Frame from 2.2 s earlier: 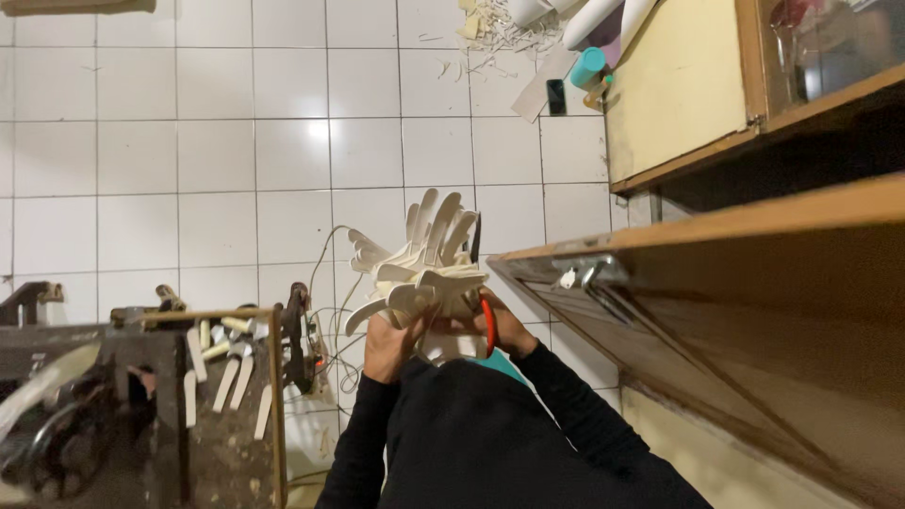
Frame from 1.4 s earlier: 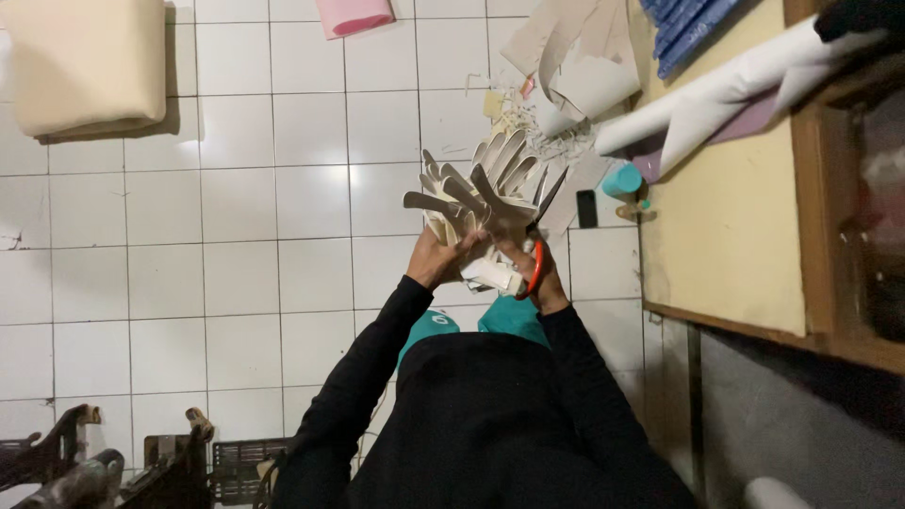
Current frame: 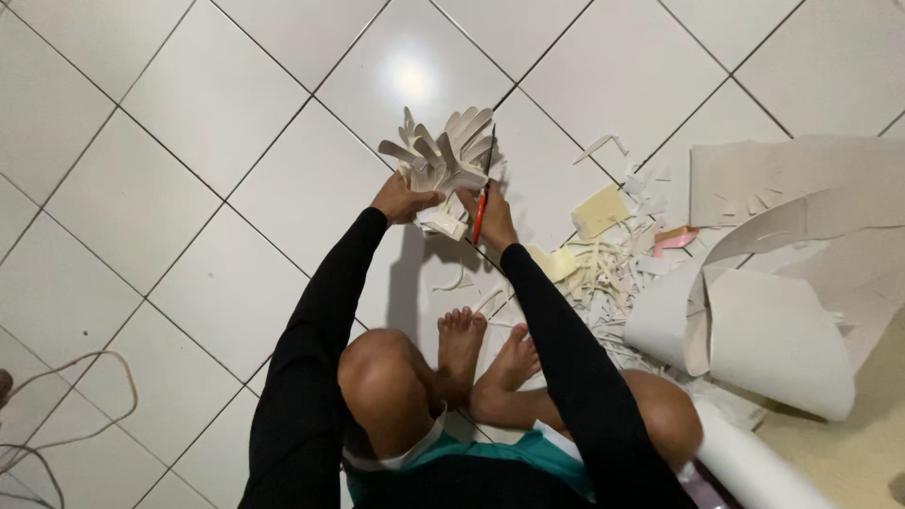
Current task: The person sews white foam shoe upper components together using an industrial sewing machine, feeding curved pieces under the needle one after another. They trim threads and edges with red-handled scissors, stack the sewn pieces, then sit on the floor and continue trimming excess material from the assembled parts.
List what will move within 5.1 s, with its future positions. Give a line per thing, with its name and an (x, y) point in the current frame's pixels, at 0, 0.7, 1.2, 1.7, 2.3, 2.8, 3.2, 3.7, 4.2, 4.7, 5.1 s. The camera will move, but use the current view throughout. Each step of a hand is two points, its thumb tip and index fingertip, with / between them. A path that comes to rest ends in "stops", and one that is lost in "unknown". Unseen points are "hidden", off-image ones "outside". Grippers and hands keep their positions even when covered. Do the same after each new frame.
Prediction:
red-handled scissors: (485, 191) (445, 237) (533, 320) (491, 375) (448, 319) (445, 302) (448, 308) (451, 312) (460, 298) (448, 298) (441, 301)
stack of white foam shoe pieces: (441, 170) (397, 206) (399, 205) (399, 205) (399, 205) (395, 202) (377, 215) (369, 220) (442, 254) (370, 215) (356, 216)
left hand: (466, 190)/(448, 162) (401, 237)/(378, 205) (340, 212)/(328, 206) (381, 252)/(381, 253) (385, 233)/(337, 201) (405, 235)/(349, 193) (388, 244)/(312, 205) (394, 240)/(311, 201) (460, 284)/(395, 228) (388, 240)/(322, 193) (357, 229)/(322, 204)
right hand: (441, 172)/(462, 167) (426, 234)/(443, 219) (537, 318)/(512, 279) (489, 363)/(470, 345) (429, 306)/(431, 314) (429, 296)/(434, 307) (430, 301)/(437, 312) (431, 303)/(439, 314) (432, 304)/(454, 293) (427, 295)/(437, 284) (418, 300)/(430, 291)

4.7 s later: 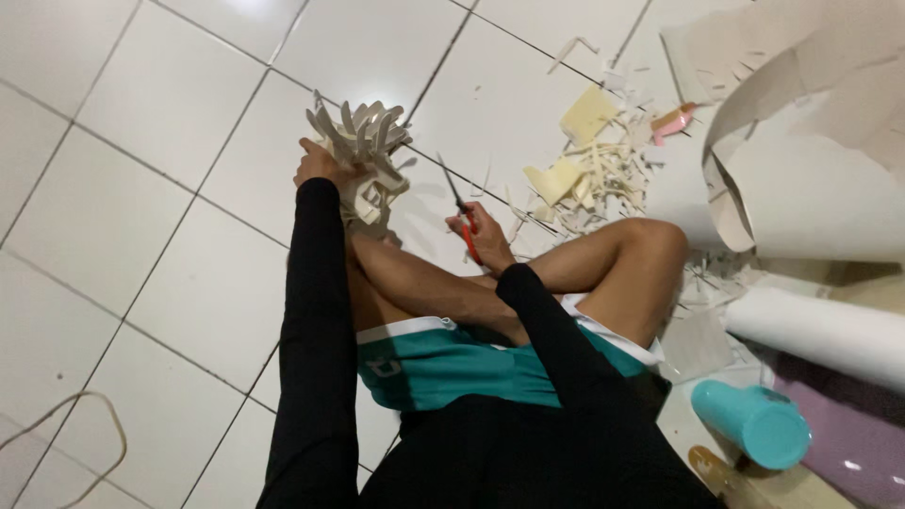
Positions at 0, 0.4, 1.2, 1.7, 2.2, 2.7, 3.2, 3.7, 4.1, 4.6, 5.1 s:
red-handled scissors: (462, 212) (456, 211) (510, 180) (513, 188) (554, 247) (565, 299) (565, 299) (575, 265) (481, 197) (380, 154) (524, 133)
stack of white foam shoe pieces: (362, 158) (348, 155) (340, 162) (340, 162) (340, 162) (340, 162) (340, 162) (340, 162) (340, 162) (354, 156) (489, 109)
Y-shaped white foam shoe piece: hidden hidden (386, 166) (398, 157) (483, 206) (551, 227) (560, 240) (553, 261) (459, 203) (364, 151) (506, 111)
left hand: (386, 166)/(308, 139) (352, 160)/(310, 134) (378, 156)/(377, 154) (397, 154)/(393, 153) (471, 198)/(463, 197) (531, 223)/(527, 215) (536, 236)/(539, 227) (534, 248)/(533, 242) (357, 160)/(288, 138) (369, 160)/(350, 154) (492, 134)/(466, 98)
right hand: (440, 210)/(447, 204) (432, 211)/(442, 208) (492, 169)/(493, 161) (496, 183)/(495, 174) (553, 242)/(530, 247) (594, 309)/(542, 316) (590, 311)/(539, 316) (535, 271)/(532, 262) (444, 205)/(441, 208) (356, 157)/(388, 145) (498, 133)/(529, 141)

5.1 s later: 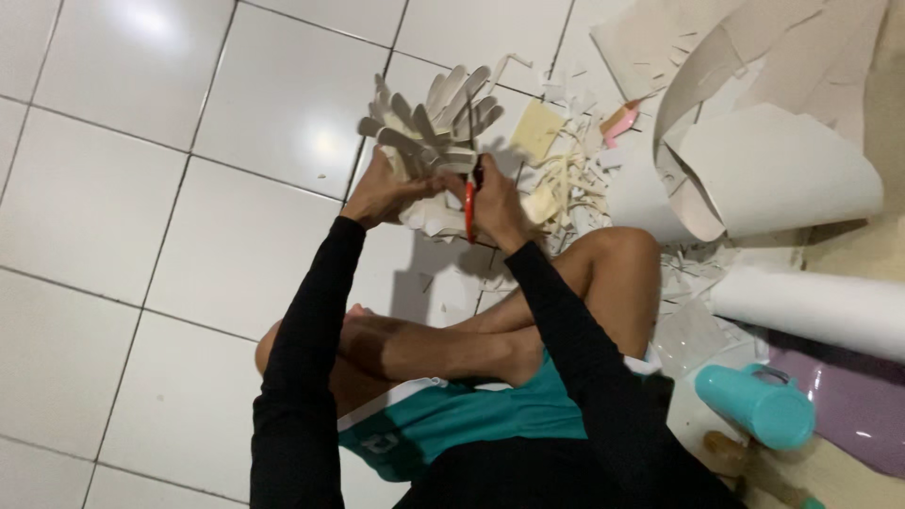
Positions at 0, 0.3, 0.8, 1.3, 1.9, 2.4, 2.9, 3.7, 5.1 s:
red-handled scissors: (471, 173) (590, 151) (602, 171) (637, 203) (630, 308) (637, 358) (639, 392) (642, 283) (567, 300)
stack of white foam shoe pieces: (428, 156) (550, 133) (569, 143) (559, 151) stops
Y-shaped white foam shoe piece: (447, 156) (571, 128) (593, 135) (609, 133) (587, 142) (622, 297) (606, 320) (578, 308) (446, 258)
left hand: (437, 187)/(403, 147) (570, 154)/(520, 109) (598, 144)/(555, 99) (605, 131)/(591, 126) (587, 135)/(576, 124) (613, 291)/(611, 274) (591, 303)/(588, 294) (549, 333)/(536, 282) (496, 348)/(490, 328)
right hand: (444, 179)/(478, 178) (561, 149)/(594, 147) (584, 158)/(601, 166) (622, 188)/(638, 178) (618, 310)/(616, 295) (643, 360)/(615, 362) (655, 402)/(613, 399) (594, 310)/(610, 286) (513, 318)/(528, 297)

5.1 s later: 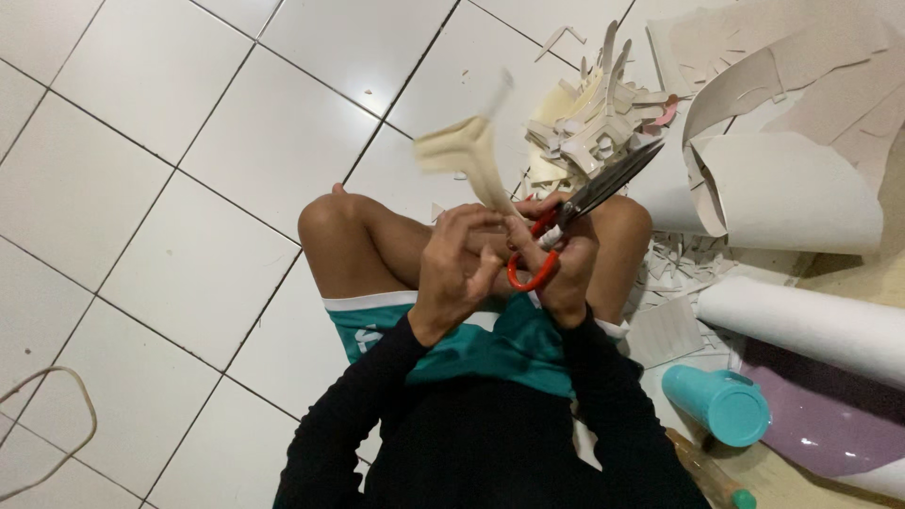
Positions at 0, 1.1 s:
red-handled scissors: (566, 219) (553, 248)
left hand: (492, 239)/(491, 216) (470, 212)/(473, 212)
right hand: (513, 225)/(531, 210) (550, 258)/(529, 257)

